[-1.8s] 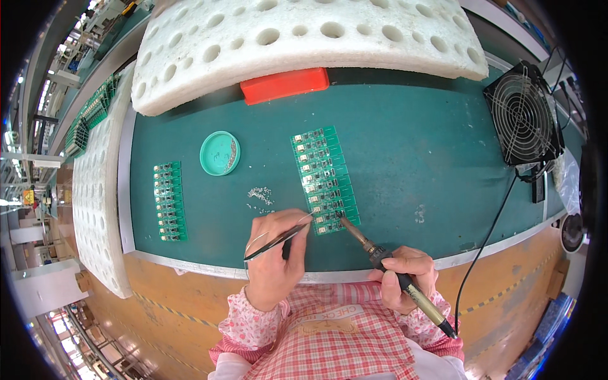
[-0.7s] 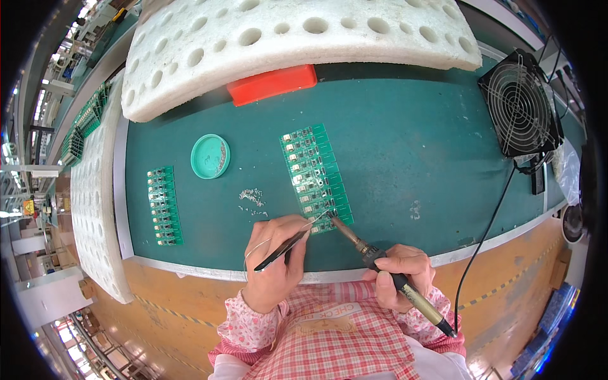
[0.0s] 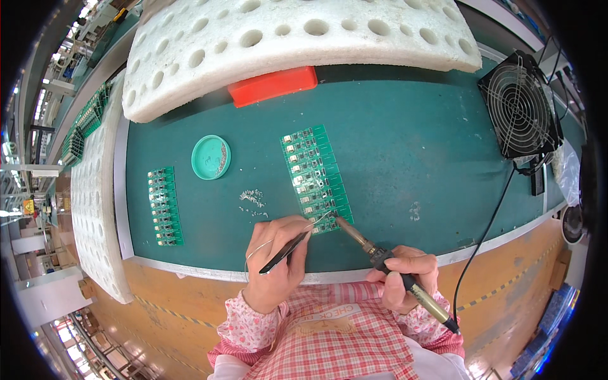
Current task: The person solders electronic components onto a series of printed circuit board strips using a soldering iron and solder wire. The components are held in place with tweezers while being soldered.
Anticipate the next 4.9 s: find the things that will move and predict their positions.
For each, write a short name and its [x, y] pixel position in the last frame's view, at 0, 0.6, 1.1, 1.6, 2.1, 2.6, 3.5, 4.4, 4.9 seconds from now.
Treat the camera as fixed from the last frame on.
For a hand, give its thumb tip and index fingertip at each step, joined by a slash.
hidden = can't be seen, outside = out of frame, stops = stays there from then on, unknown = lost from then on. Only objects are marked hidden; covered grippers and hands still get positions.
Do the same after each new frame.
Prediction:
soldering iron: [395, 270] [395, 267] [384, 276] [377, 275] [385, 276] [386, 276] [392, 271] stops
black tweezers: [284, 252] [284, 252] [286, 251] [287, 251] [287, 251] [284, 254] [238, 240] stops
solder wire: [277, 238] [277, 238] [277, 239] [277, 239] [278, 239] [275, 239] [239, 233] stops
left hand: [303, 233]/[307, 223] [303, 233]/[307, 224] [304, 233]/[309, 222] [304, 234]/[308, 223] [303, 234]/[309, 223] [303, 233]/[307, 224] [260, 227]/[258, 217] stops
right hand: [377, 272]/[389, 261] [383, 276]/[395, 260] [359, 271]/[369, 259] [358, 270]/[367, 261] [364, 270]/[373, 261] [364, 271]/[375, 261] [382, 272]/[391, 261] stops

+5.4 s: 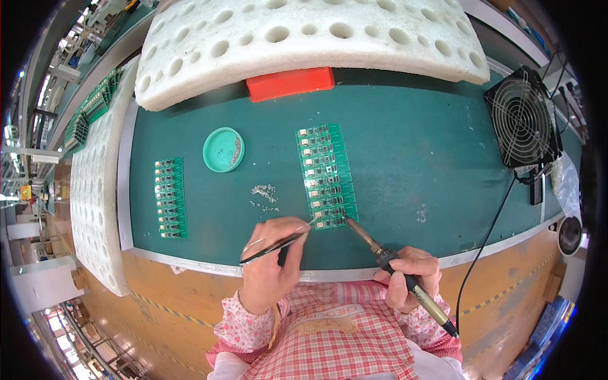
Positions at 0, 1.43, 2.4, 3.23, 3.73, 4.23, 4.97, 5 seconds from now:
soldering iron: [399, 272] [400, 273] [401, 275] [383, 282] [378, 281] [381, 284] [374, 281] [373, 281]
black tweezers: [273, 247] [291, 253] stops
solder wire: [272, 237] [283, 240] stops
left hand: [298, 235]/[301, 227] [308, 237]/[314, 228] [309, 236]/[315, 227] unknown
right hand: [386, 271]/[396, 261] [384, 270]/[395, 262] [388, 284]/[399, 268] [363, 279]/[375, 269] [356, 278]/[367, 267] [360, 277]/[370, 271] [355, 277]/[362, 269] [355, 277]/[363, 269]

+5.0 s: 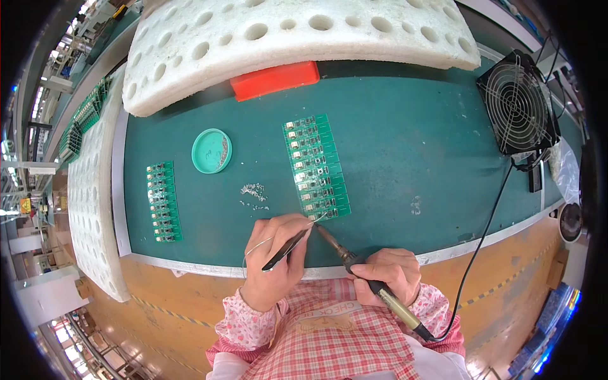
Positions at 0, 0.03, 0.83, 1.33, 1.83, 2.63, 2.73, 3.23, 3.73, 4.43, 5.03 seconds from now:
soldering iron: [369, 277] [368, 278] [381, 263] [353, 192] [426, 226] [444, 268] [435, 274] [419, 273] [408, 278] [440, 249] [451, 249]
black tweezers: [285, 249] [285, 249] [279, 250] [221, 268] [252, 240] stops
solder wire: [276, 237] [276, 237] [272, 236] [194, 264] [252, 279] [321, 245] [323, 245] [326, 245] [326, 244] [325, 240] [316, 237]
green circuit board strip: [316, 167] [316, 167] [316, 167] [318, 164] [348, 162] stops
left hand: [302, 233]/[307, 222] [303, 233]/[307, 222] [301, 236]/[303, 222] [210, 255]/[212, 242] [276, 266]/[274, 259] [357, 235]/[350, 243] [359, 233]/[352, 241] [361, 232]/[355, 236] [361, 233]/[355, 236] [362, 229]/[355, 236] [355, 226]/[347, 234]
right hand: [350, 274]/[356, 266] [350, 274]/[356, 266] [362, 262]/[366, 255] [346, 211]/[336, 181] [409, 232]/[413, 219] [426, 258]/[438, 251] [414, 267]/[429, 262] [402, 265]/[413, 262] [395, 270]/[402, 266] [429, 241]/[436, 239] [450, 240]/[452, 238]

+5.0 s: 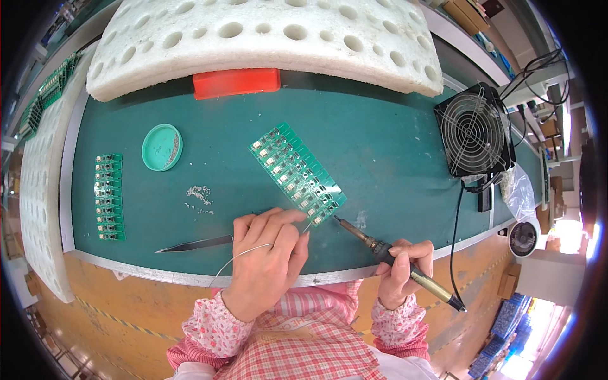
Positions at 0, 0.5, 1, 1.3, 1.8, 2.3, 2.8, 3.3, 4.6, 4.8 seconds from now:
soldering iron: [397, 261] [378, 271] [360, 280] [386, 271] [394, 240] [397, 242] [397, 241] [392, 239] [407, 272] [396, 285]
solder wire: [260, 246] [263, 243] [267, 245] [267, 244] [267, 243] [267, 244] [265, 242] [268, 241] [276, 246] [278, 244]
green circuit board strip: [297, 174] [298, 171] [298, 172] [299, 171] [297, 174] [297, 174] [298, 175] [298, 174] [315, 186] [316, 187]
left hand: [300, 236]/[291, 244] [302, 234]/[295, 238] [303, 235]/[299, 234] [304, 236]/[299, 235] [303, 236]/[298, 234] [302, 236]/[297, 236] [303, 235]/[297, 238] [303, 232]/[299, 236] [315, 244]/[310, 245] [313, 243]/[310, 242]
right hand: [397, 253]/[398, 252] [358, 260]/[371, 257] [340, 267]/[347, 263] [365, 262]/[375, 260] [392, 224]/[387, 231] [397, 227]/[392, 234] [399, 226]/[393, 233] [391, 223]/[386, 231] [393, 266]/[404, 257] [379, 271]/[393, 268]

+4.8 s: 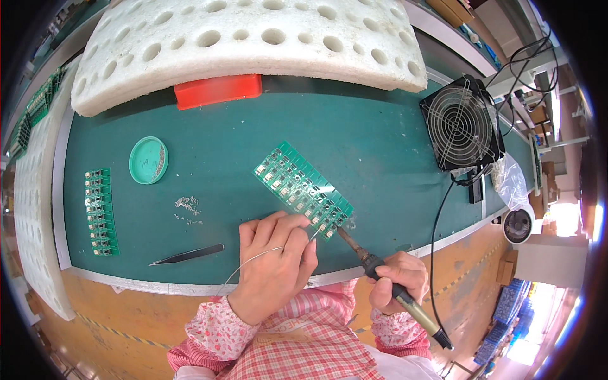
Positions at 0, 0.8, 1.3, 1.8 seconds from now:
soldering iron: [389, 283] [366, 285] [358, 296] [381, 279]
right hand: [371, 270]/[385, 267] [344, 273]/[353, 269] [341, 283]/[347, 280] [358, 268]/[373, 262]

